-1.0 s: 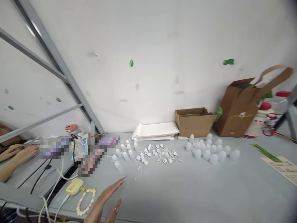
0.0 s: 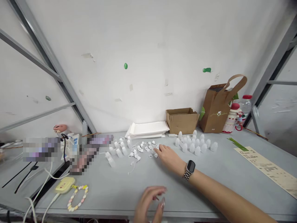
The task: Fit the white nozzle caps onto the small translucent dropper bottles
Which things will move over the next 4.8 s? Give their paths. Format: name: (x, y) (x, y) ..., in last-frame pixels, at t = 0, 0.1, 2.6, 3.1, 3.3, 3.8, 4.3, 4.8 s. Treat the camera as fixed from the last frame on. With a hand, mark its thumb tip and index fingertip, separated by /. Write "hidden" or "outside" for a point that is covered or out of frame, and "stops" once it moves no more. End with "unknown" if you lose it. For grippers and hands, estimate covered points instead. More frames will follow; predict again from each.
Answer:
left hand: (158, 194)/(163, 186) (153, 172)/(156, 163) unknown
right hand: (162, 154)/(156, 152) (162, 153)/(158, 152) (170, 145)/(167, 143) (168, 147)/(166, 146) (168, 148)/(165, 147) (165, 152)/(164, 151) stops

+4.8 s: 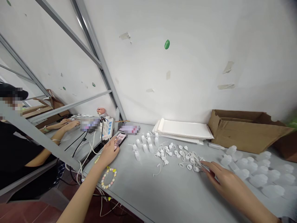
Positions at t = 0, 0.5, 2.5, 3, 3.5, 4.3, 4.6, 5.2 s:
left hand: (117, 146)/(117, 136) (124, 140)/(125, 132) unknown
right hand: (206, 169)/(200, 165) (206, 169)/(200, 165) (202, 170)/(197, 165) (217, 159)/(214, 153) (226, 156)/(223, 156) (197, 174)/(191, 166) (195, 177)/(190, 168) (189, 182)/(191, 179)

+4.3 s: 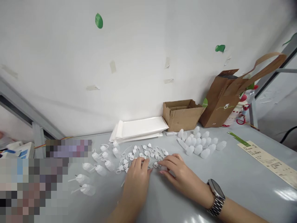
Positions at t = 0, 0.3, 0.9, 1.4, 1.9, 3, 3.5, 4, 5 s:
translucent dropper bottle: hidden hidden (161, 176) (160, 176) (160, 172) (157, 173) (159, 176) (153, 168) (155, 166)
white nozzle cap: hidden hidden (154, 165) (155, 167) (155, 165) (152, 163) (155, 165) (149, 160) (150, 159)
left hand: (148, 167)/(150, 164) (146, 165)/(149, 169) (152, 161)/(152, 162) (155, 163)/(156, 167) (158, 164)/(159, 162) (154, 160)/(158, 161) (157, 163)/(160, 164) (150, 158)/(152, 157) (150, 159)/(154, 157)
right hand: (163, 170)/(157, 165) (162, 174)/(156, 167) (158, 186)/(159, 183) (157, 185)/(164, 192) (156, 177)/(160, 184) unknown

